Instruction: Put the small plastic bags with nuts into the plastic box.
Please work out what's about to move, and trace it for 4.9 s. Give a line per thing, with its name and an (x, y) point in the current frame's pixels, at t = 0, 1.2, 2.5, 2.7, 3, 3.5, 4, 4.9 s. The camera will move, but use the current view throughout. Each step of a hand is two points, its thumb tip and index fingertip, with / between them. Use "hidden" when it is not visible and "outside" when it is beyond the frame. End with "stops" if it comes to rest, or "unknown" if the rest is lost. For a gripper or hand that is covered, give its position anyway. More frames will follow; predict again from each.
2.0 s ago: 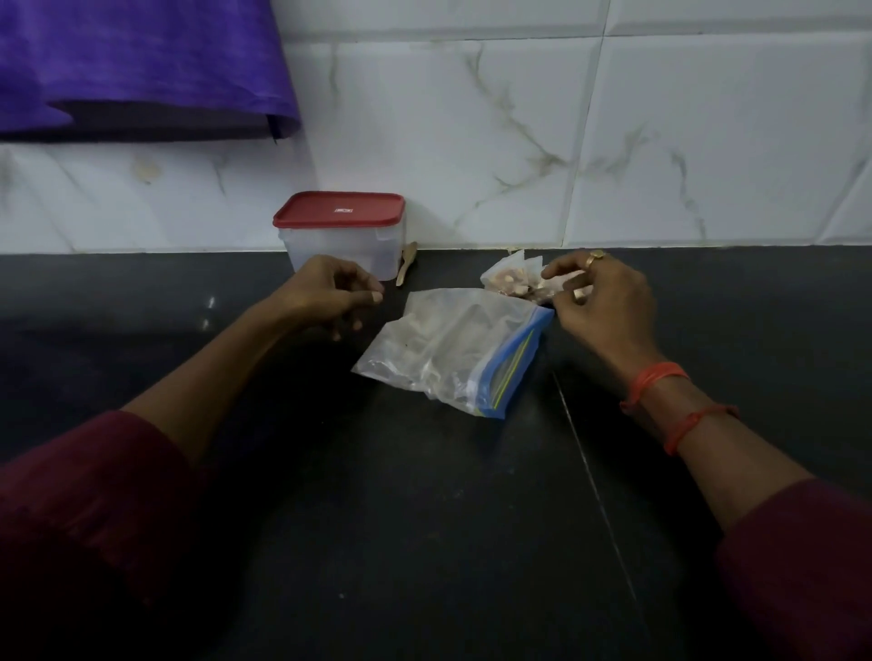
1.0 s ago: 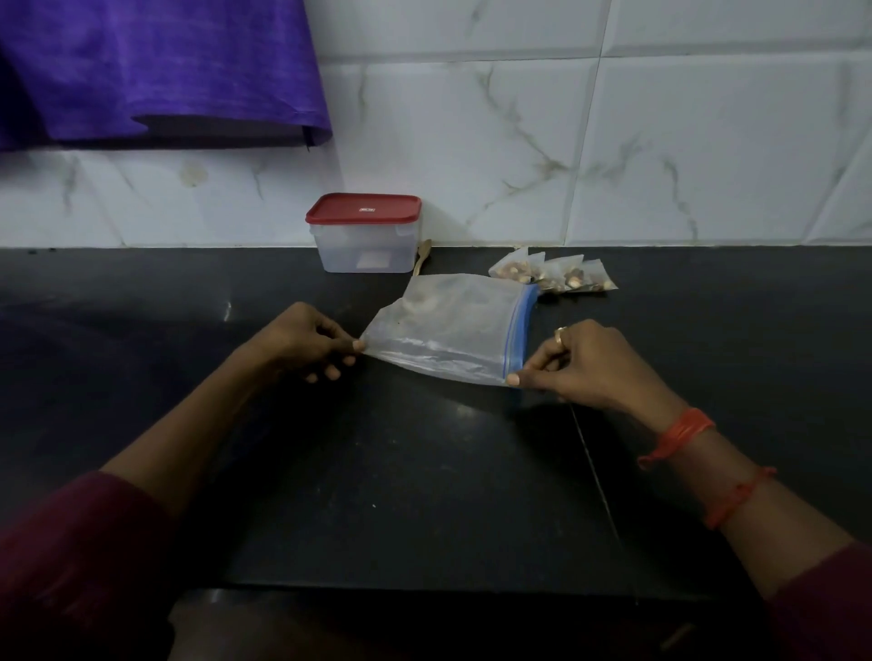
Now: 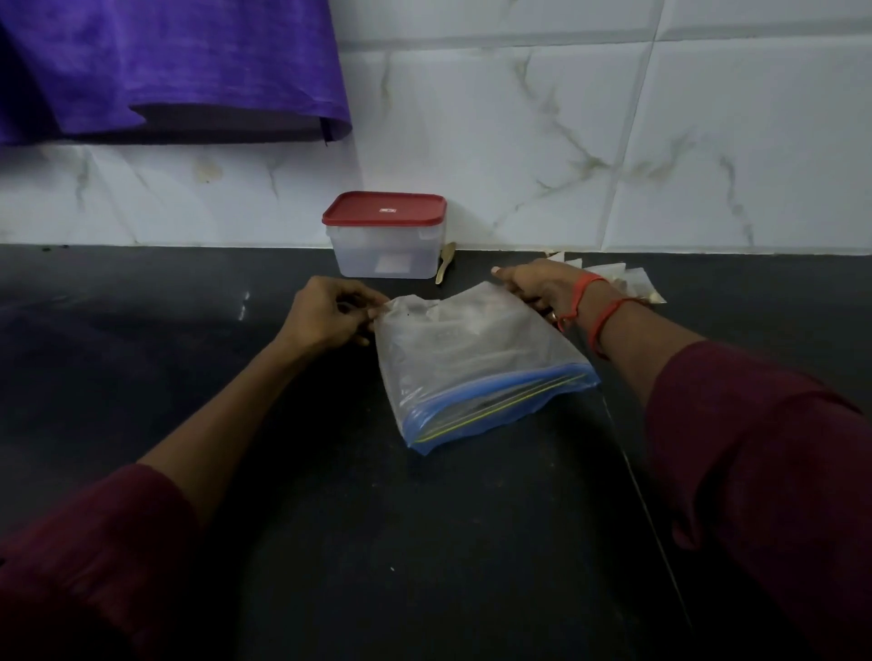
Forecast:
large clear zip bag with blue seal: (474, 363) (460, 370) (467, 367) (469, 370) (471, 372) (476, 374) (481, 368) (494, 372)
left hand: (377, 314)/(385, 306) (427, 411)/(425, 338) (371, 386)/(368, 375) (374, 402)/(375, 389) (378, 431)/(378, 386) (371, 375)/(368, 352) (381, 390)/(386, 367) (399, 391)/(401, 376)
right hand: (488, 272)/(496, 300) (513, 426)/(502, 365) (558, 384)/(558, 368) (559, 395)/(547, 387) (563, 426)/(550, 391) (568, 378)/(573, 352) (569, 405)/(566, 374) (577, 391)/(572, 372)

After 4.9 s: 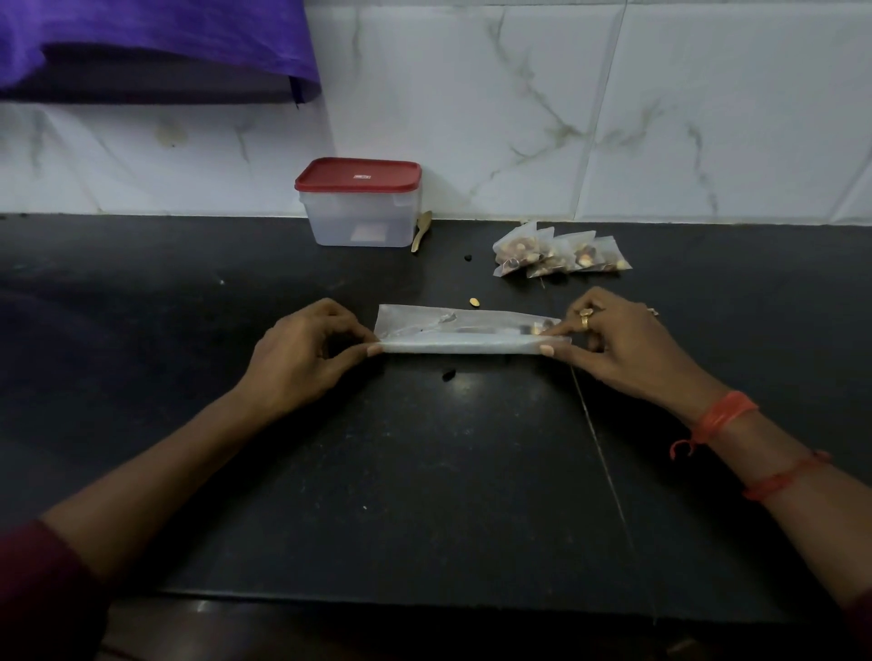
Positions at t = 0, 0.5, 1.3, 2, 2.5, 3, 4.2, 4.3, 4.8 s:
large clear zip bag with blue seal: (466, 333) (471, 327) (495, 213) stops
clear plastic box: (361, 217) (361, 217) (361, 217) (361, 217) (361, 217) (361, 217) (414, 199) (445, 220) (537, 339)
red plastic lid: (360, 176) (360, 176) (360, 176) (360, 176) (360, 176) (360, 176) (413, 135) (447, 149) (546, 268)
left hand: (373, 351)/(376, 338) (391, 314)/(402, 300) (428, 214)/(430, 212) (448, 211)/(446, 212) (446, 216)/(446, 215) (446, 190)/(463, 168) (325, 130)/(345, 150) (347, 143)/(371, 163) (436, 276)/(468, 300)
right hand: (544, 348)/(540, 332) (550, 326)/(541, 314) (563, 223)/(564, 216) (554, 226)/(551, 221) (553, 217)/(545, 218) (533, 182)/(526, 184) (488, 133)/(475, 165) (531, 149)/(517, 184) (655, 274)/(624, 282)

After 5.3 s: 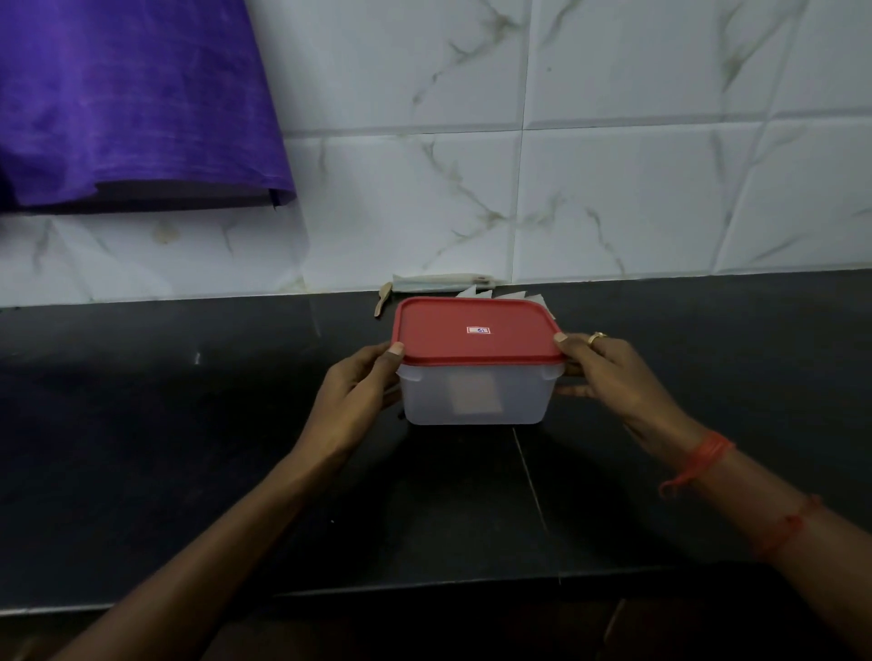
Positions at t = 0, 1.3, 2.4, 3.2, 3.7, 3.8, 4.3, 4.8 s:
clear plastic box: (478, 387) (470, 393) (467, 372) stops
red plastic lid: (477, 330) (468, 335) (575, 297) (582, 381) stops
small plastic bag of nuts: (479, 306) (479, 306) (479, 306) (479, 306) (479, 306) (479, 306) (480, 307) (475, 287)
left hand: (394, 347)/(403, 339) (422, 413)/(413, 334) (427, 403)/(415, 329) (377, 277)/(395, 294) (438, 294)/(441, 288) (442, 295)/(445, 288) (453, 292)/(456, 291) (454, 286)/(454, 281)
right hand: (558, 335)/(543, 343) (371, 370)/(396, 345) (605, 204)/(613, 250) (567, 300)/(562, 308) (491, 282)/(487, 284) (487, 285)/(483, 286) (478, 285)/(476, 288) (487, 261)/(484, 269)

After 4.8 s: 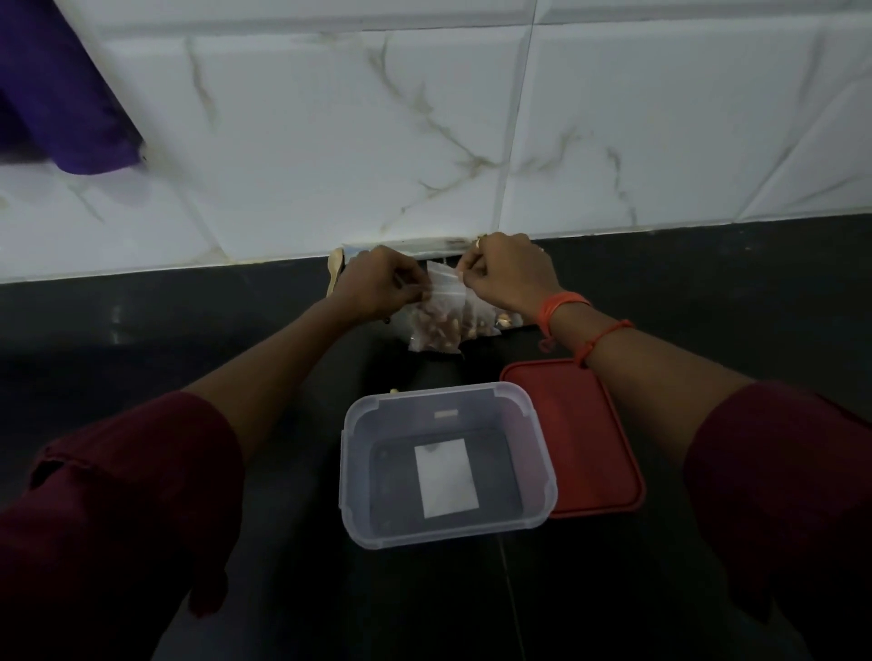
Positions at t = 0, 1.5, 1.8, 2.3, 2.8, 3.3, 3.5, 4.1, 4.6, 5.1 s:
small plastic bag of nuts: (429, 324) (413, 436) (407, 428) (402, 433) (402, 433) (402, 433) (402, 433) hidden hidden hidden
small plastic bag of nuts: (454, 297) (469, 428) (471, 421) (473, 426) (473, 426) (473, 426) (473, 426) hidden hidden hidden
small plastic bag of nuts: (478, 318) (478, 318) (478, 318) (478, 318) (469, 322) (466, 331) (455, 327) (430, 417) (403, 444) (394, 432)
small plastic bag of nuts: (504, 318) (504, 318) (504, 318) (504, 318) (497, 303) (497, 305) (483, 293) (485, 413) (462, 439) (469, 439)
left hand: (426, 295)/(425, 292) (397, 431)/(396, 414) (392, 419)/(390, 392) (440, 302)/(445, 290) (456, 304)/(461, 290) (455, 306)/(450, 297) (448, 305)/(440, 303) (412, 398)/(415, 377) (396, 425)/(400, 400) (364, 386)/(389, 393)
right hand: (470, 268)/(466, 274) (489, 412)/(476, 411) (500, 396)/(492, 388) (510, 305)/(498, 293) (498, 280)/(492, 265) (497, 278)/(485, 278) (489, 275)/(487, 274) (480, 391)/(471, 381) (472, 408)/(461, 398) (519, 296)/(517, 284)

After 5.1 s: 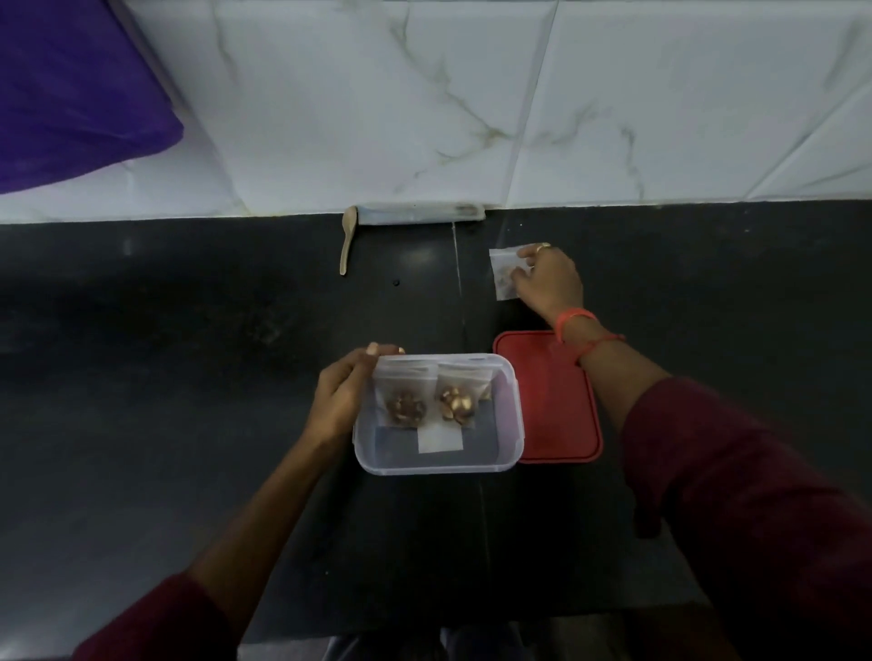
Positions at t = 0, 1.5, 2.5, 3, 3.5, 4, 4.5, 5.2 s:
red plastic lid: (552, 397) (552, 397) (544, 392) (537, 337) (446, 397) (441, 401) stops
small plastic bag of nuts: (514, 273) (399, 425) (401, 418) (401, 418) hidden hidden hidden hidden
left hand: (376, 351)/(396, 356) (374, 352)/(394, 355) (370, 353)/(395, 359) (364, 350)/(394, 357) (361, 352)/(389, 351) (369, 380)/(374, 347) (364, 360)/(376, 353) (373, 346)/(388, 363)
right hand: (517, 272)/(517, 259) (412, 413)/(405, 405) (570, 393)/(586, 390) (573, 348)/(584, 319) (462, 443)/(441, 431) (504, 379)/(503, 349) (507, 359)/(502, 351) (495, 344)/(475, 354)

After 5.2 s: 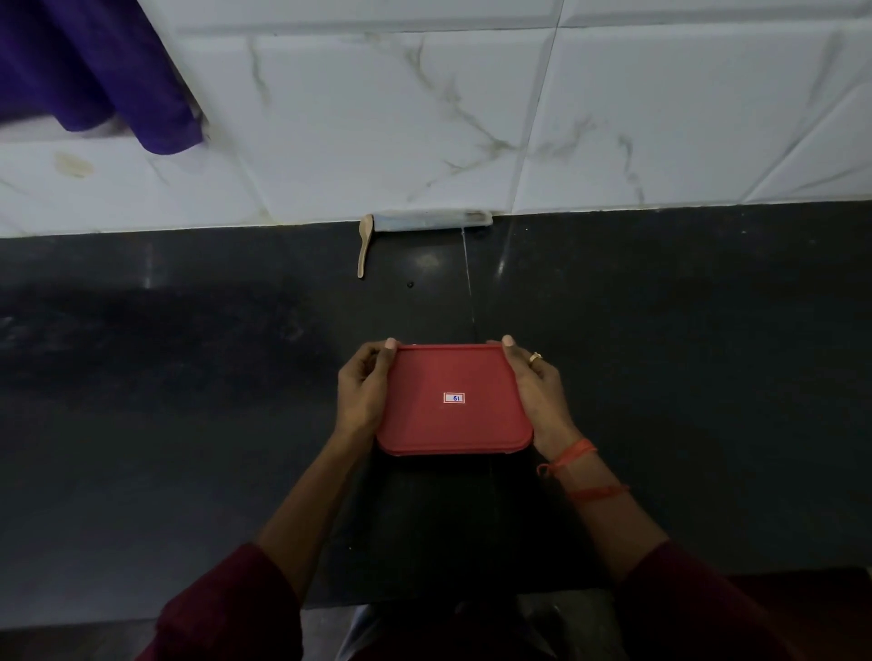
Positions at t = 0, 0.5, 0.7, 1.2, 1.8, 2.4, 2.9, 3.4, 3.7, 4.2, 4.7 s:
clear plastic box: (454, 410) (453, 410) (453, 409) (453, 415) (451, 409) (449, 405) (450, 408) (410, 384) (327, 315) (290, 258) (294, 254)
red plastic lid: (454, 398) (453, 398) (453, 399) (454, 398) (450, 391) (448, 388) (451, 390) (409, 350) (319, 264) (283, 214) (289, 214)
left hand: (392, 341)/(406, 357) (394, 339)/(399, 378) (395, 339)/(407, 377) (383, 370)/(385, 368) (402, 367)/(375, 343) (441, 382)/(431, 343) (366, 404)/(358, 384) (328, 378)/(337, 360) (238, 292)/(260, 282) (216, 235)/(224, 228) (226, 230)/(234, 225)
right hand: (504, 338)/(485, 348) (500, 340)/(487, 367) (500, 337)/(487, 364) (487, 376)/(515, 360) (481, 373)/(520, 337) (455, 382)/(463, 341) (530, 397)/(541, 367) (486, 371)/(486, 347) (396, 284)/(401, 265) (343, 232)/(351, 221) (342, 230)/(353, 219)

